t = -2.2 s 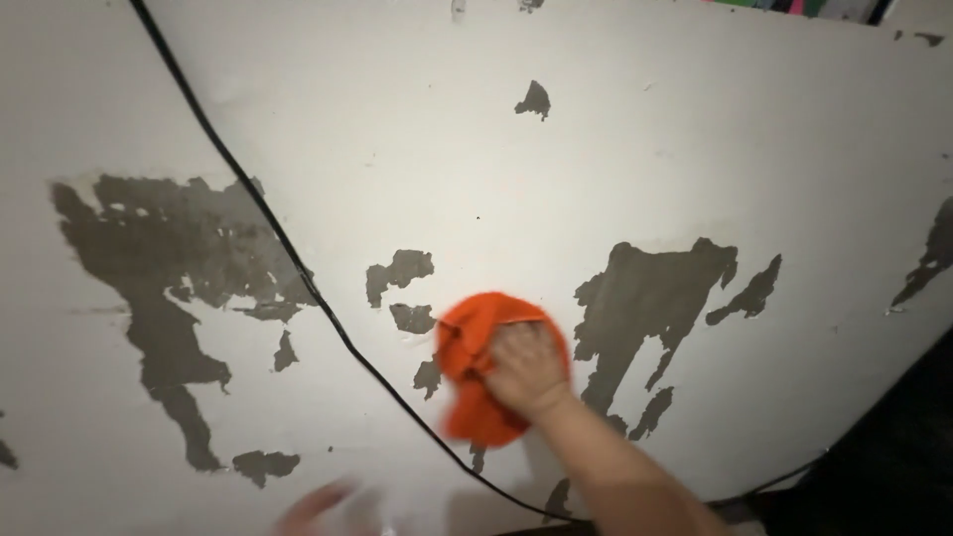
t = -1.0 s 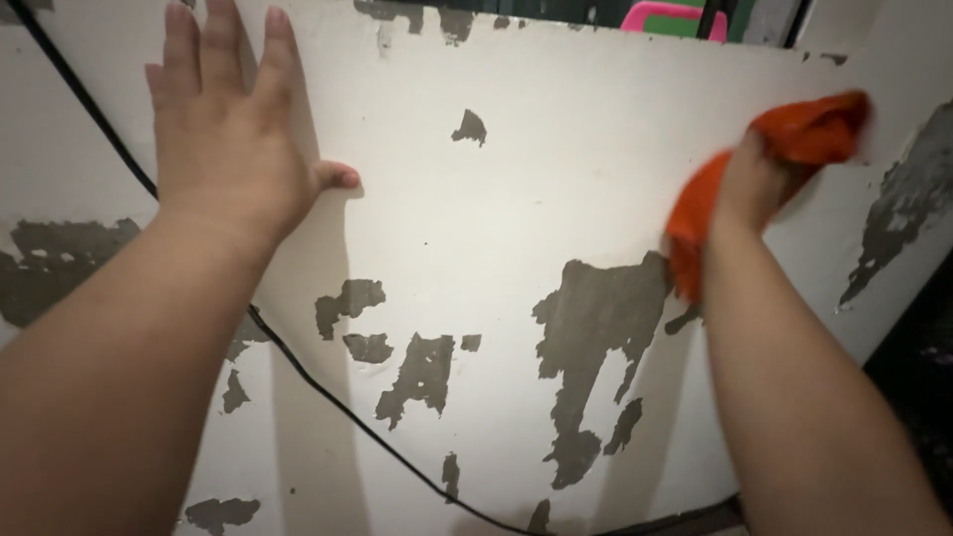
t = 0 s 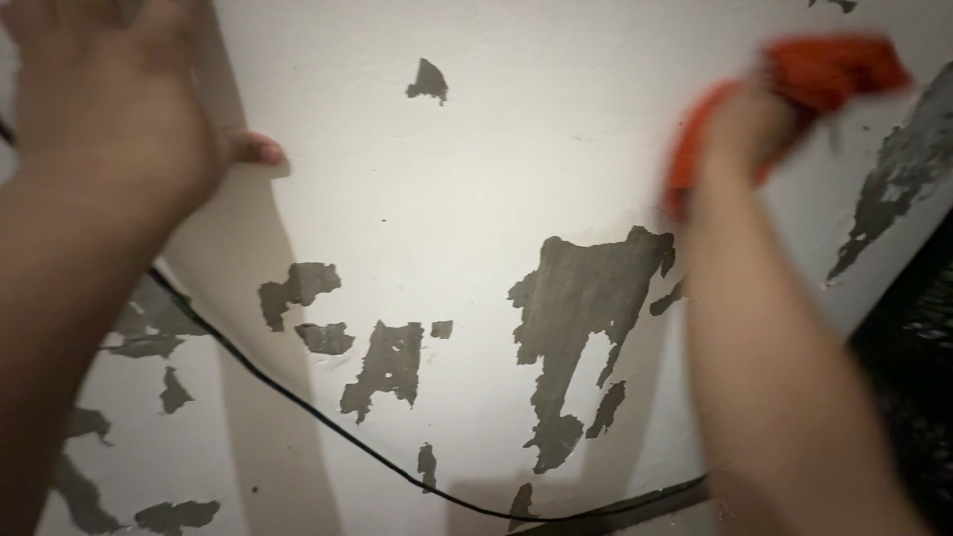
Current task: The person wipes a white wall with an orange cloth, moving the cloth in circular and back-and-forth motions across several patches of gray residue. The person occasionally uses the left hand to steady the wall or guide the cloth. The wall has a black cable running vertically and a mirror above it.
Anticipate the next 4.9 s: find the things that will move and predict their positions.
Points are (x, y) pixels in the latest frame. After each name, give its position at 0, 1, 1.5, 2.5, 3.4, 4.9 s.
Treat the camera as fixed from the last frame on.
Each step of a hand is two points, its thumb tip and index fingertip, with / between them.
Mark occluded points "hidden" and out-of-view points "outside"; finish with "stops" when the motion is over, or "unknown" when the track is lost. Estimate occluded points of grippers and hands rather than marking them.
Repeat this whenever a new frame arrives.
orange cloth: (782, 89) (418, 329) (486, 321) (466, 363) (615, 208) (248, 239)
black cable: (261, 375) (261, 375) (238, 323) (203, 264) (198, 261) (46, 281)
left hand: (280, 160)/outside (237, 148)/outside (259, 370)/(234, 207) (266, 375)/(249, 218) (264, 387)/(242, 226) (65, 414)/outside
right hand: (716, 53)/(734, 51) (401, 327)/(417, 276) (449, 307)/(477, 254) (455, 354)/(456, 320) (579, 165)/(635, 85) (247, 227)/(236, 200)

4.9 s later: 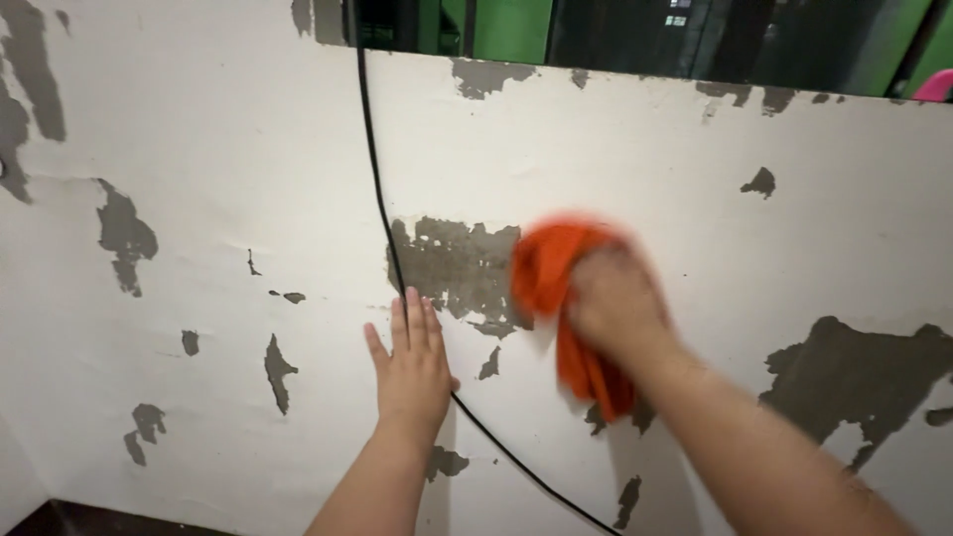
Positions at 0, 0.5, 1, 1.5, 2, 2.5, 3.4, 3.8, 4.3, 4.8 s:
orange cloth: (569, 298) (511, 373) (442, 282) (675, 305) (642, 422) (642, 398) (690, 353) (697, 345) (652, 369) (697, 295)
black cable: (405, 298) (406, 306) (403, 294) (446, 286) (491, 277) (501, 258) (500, 251) (501, 255) (498, 254) (495, 249)
left hand: (453, 382)/(424, 302) (447, 388)/(424, 304) (433, 361)/(428, 306) (515, 350)/(488, 272) (565, 320)/(553, 228) (563, 309)/(556, 229) (564, 307)/(559, 224) (552, 294)/(559, 226) (555, 298)/(556, 226) (574, 324)/(556, 223)
right hand: (573, 291)/(563, 272) (526, 380)/(524, 351) (444, 285)/(443, 249) (648, 287)/(661, 250) (653, 427)/(655, 409) (669, 384)/(668, 361) (700, 338)/(699, 326) (709, 335)/(704, 325) (683, 347)/(673, 340) (674, 281)/(671, 263)

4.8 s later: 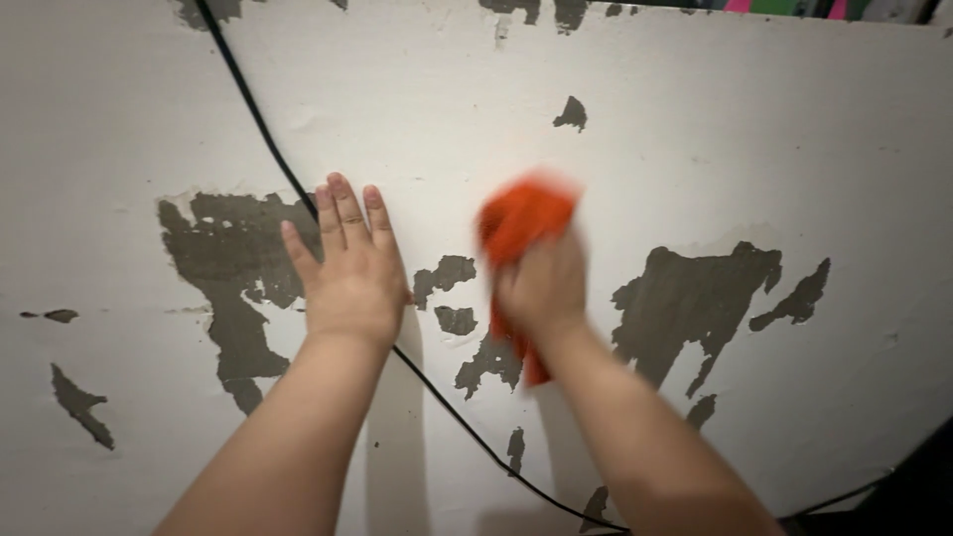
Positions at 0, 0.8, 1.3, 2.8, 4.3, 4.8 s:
orange cloth: (521, 246) (566, 409) (606, 418) (580, 205) (634, 272) (510, 186)
black cable: (320, 223) (390, 348) stops
left hand: (410, 295)/(367, 186) (409, 295)/(362, 193) (389, 284)/(355, 193) (611, 197)/(627, 165) (641, 288)/(651, 258) (532, 150)/(485, 107)
right hand: (498, 234)/(493, 215) (564, 409)/(550, 391) (616, 378)/(619, 365) (748, 348)/(721, 327) (765, 362)/(744, 344) (748, 366)/(731, 347)

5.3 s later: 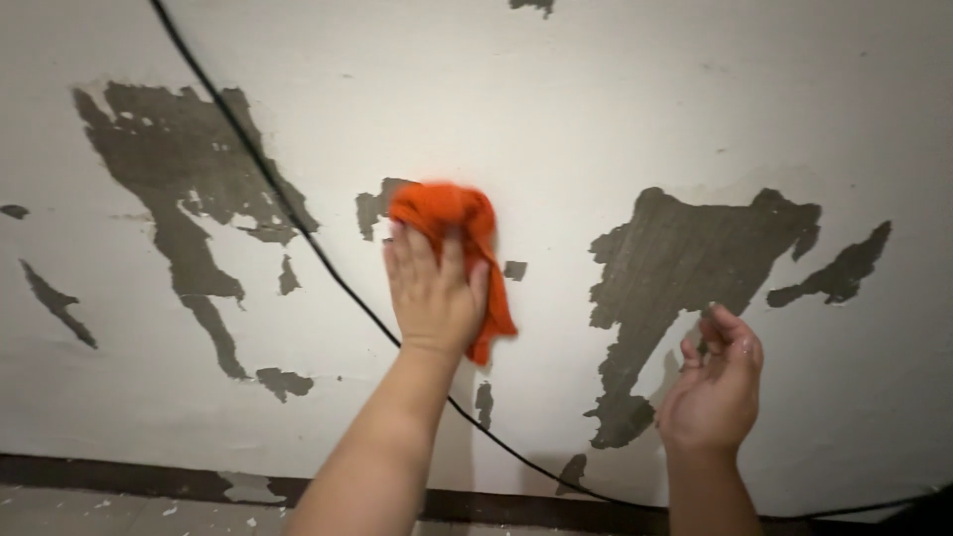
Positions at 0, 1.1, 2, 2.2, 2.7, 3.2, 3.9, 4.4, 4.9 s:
orange cloth: (459, 246) (826, 117) (849, 268) (925, 182) outside (944, 194) (787, 254) (606, 382) (646, 221)
left hand: (485, 265)/(452, 227) (828, 156)/(843, 99) (786, 322)/(837, 271) (853, 238)/(915, 158) (922, 256)/outside (913, 295)/(928, 189) (786, 302)/(774, 244) (564, 381)/(592, 350) (686, 279)/(645, 233)
right hand: (748, 342)/(727, 316) (866, 372)/(830, 336) (917, 385)/(874, 346) (902, 382)/(860, 345) (910, 387)/(854, 346) (912, 388)/(868, 345) (886, 376)/(875, 346) (854, 372)/(856, 350) (848, 362)/(845, 344)

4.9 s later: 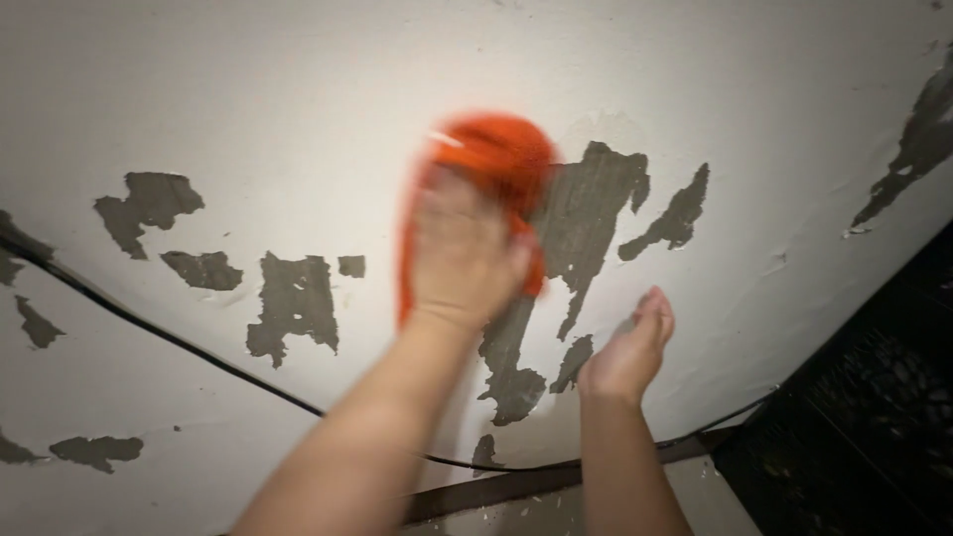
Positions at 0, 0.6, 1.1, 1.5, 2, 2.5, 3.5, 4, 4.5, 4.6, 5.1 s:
orange cloth: (484, 186) (406, 305) (441, 420) (513, 392) (429, 450) (478, 452) (455, 482) (473, 485) (477, 474) (484, 470) (487, 454)
left hand: (525, 240)/(485, 198) (408, 335)/(421, 302) (450, 452)/(488, 426) (510, 416)/(540, 387) (424, 472)/(461, 449) (459, 471)/(499, 448) (393, 395)/(435, 373) (396, 400)/(437, 375) (391, 394)/(431, 372) (391, 390)/(431, 370) (397, 388)/(434, 364)
right hand: (657, 300)/(654, 286) (658, 317)/(658, 293) (705, 339)/(701, 318) (712, 347)/(707, 329) (733, 352)/(732, 334) (663, 382)/(649, 371) (544, 445)/(547, 436) (522, 461)/(520, 452) (535, 447)/(526, 431) (533, 446)/(524, 430) (529, 429)/(525, 423)

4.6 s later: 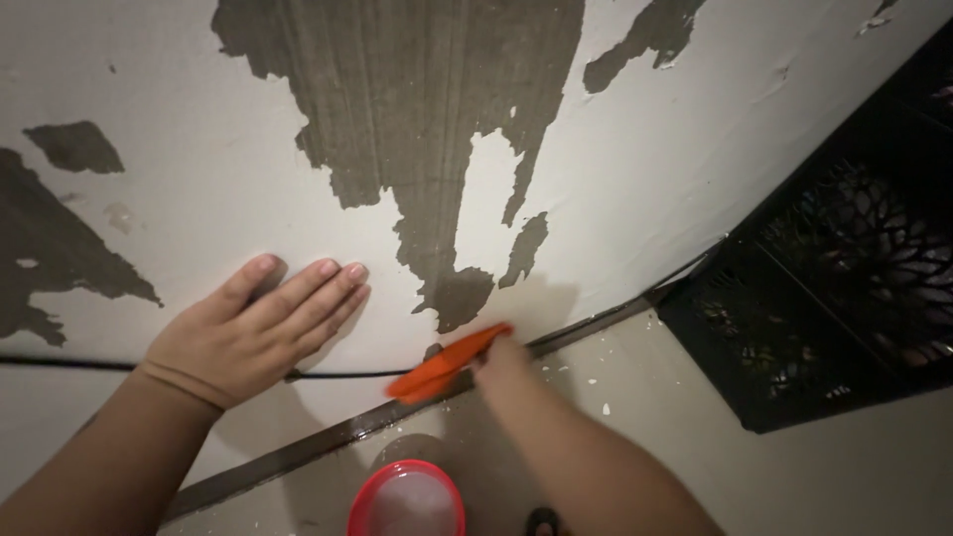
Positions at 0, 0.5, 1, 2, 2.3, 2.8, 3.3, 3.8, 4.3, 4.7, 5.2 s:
orange cloth: (447, 365) (447, 351) (421, 343) (412, 368) (568, 299) (515, 329) (572, 303) (660, 234) (597, 252) (616, 285) (731, 194)
left hand: (309, 311)/(359, 276) (317, 307)/(361, 269) (321, 297)/(371, 264) (302, 283)/(352, 254) (320, 272)/(364, 239) (333, 262)/(377, 231) (335, 266)/(385, 241) (346, 283)/(377, 250) (396, 277)/(430, 237) (467, 197)/(465, 134) (468, 197)/(481, 135)
right hand: (493, 333)/(483, 318) (489, 318)/(483, 312) (477, 303)/(485, 307) (458, 317)/(434, 306) (600, 267)/(586, 260) (616, 273)/(604, 274) (611, 265)/(593, 261) (681, 198)/(676, 199) (601, 229)/(627, 225) (662, 240)/(655, 243) (703, 181)/(719, 182)

